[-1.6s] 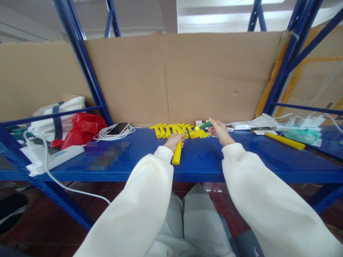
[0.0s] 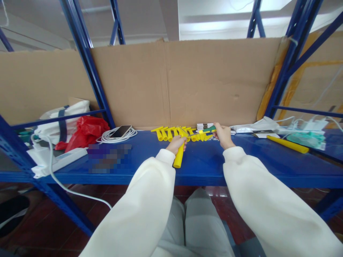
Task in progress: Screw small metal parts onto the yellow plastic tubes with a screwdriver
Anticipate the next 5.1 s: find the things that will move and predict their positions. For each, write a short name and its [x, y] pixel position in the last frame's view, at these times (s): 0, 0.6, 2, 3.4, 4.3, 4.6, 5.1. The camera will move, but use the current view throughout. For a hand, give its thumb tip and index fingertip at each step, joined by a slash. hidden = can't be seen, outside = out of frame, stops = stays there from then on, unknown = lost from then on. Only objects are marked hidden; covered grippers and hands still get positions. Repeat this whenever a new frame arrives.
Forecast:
yellow plastic tube with T-shaped head: [180, 153] [181, 152] [177, 150] [191, 139] stops
green and yellow screwdriver: [206, 131] [207, 129] [198, 147] stops
left hand: [189, 140]/[186, 137] [186, 139]/[184, 137] [185, 138]/[186, 126] [190, 142]/[197, 138] stops
right hand: [213, 123]/[216, 129] [215, 119]/[218, 127] [214, 140]/[209, 139] unknown

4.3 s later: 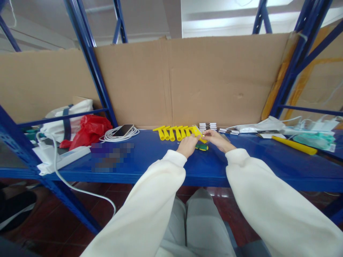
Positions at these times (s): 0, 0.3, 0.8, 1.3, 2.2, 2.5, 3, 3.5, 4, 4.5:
yellow plastic tube with T-shaped head: [193, 138] [193, 138] [193, 137] [194, 138] [187, 147] [188, 149] [189, 151] [189, 149] [189, 148] [188, 146]
left hand: [193, 140]/[200, 136] [194, 141]/[201, 137] [194, 140]/[201, 135] [191, 143]/[205, 134] [196, 141]/[193, 127] [196, 145]/[194, 130] [198, 146]/[195, 131] [199, 143]/[196, 131] [199, 142]/[198, 130] [195, 140]/[192, 129]
right hand: [201, 137]/[202, 135] [201, 138]/[204, 135] [199, 137]/[202, 138] [201, 134]/[204, 134] [223, 140]/[219, 141] [222, 140]/[218, 141] [220, 141]/[217, 141] [201, 129]/[200, 131] [199, 130]/[197, 132] [197, 133]/[194, 128]

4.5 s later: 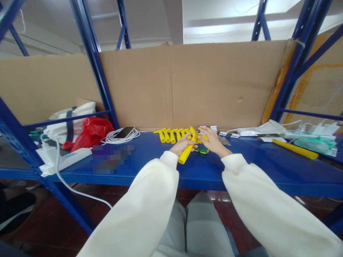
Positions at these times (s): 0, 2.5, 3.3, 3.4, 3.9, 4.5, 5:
green and yellow screwdriver: [201, 150] [215, 132] [216, 134] [216, 134] [216, 135] [211, 128] [209, 129]
small yellow plastic lever: [202, 138] [200, 141] [199, 142] [199, 142] [197, 140] [195, 138] [193, 138]
right hand: [198, 135]/[195, 131] [222, 119]/[225, 129] unknown

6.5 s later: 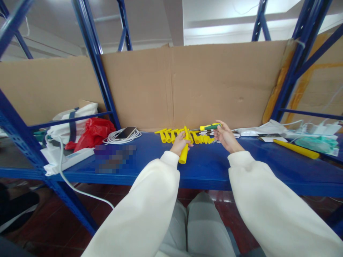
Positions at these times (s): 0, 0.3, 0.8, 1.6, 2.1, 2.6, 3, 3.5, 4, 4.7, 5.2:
right hand: [213, 123]/[216, 122] [215, 119]/[220, 127] [215, 119]/[220, 127] [214, 120]/[217, 127] stops

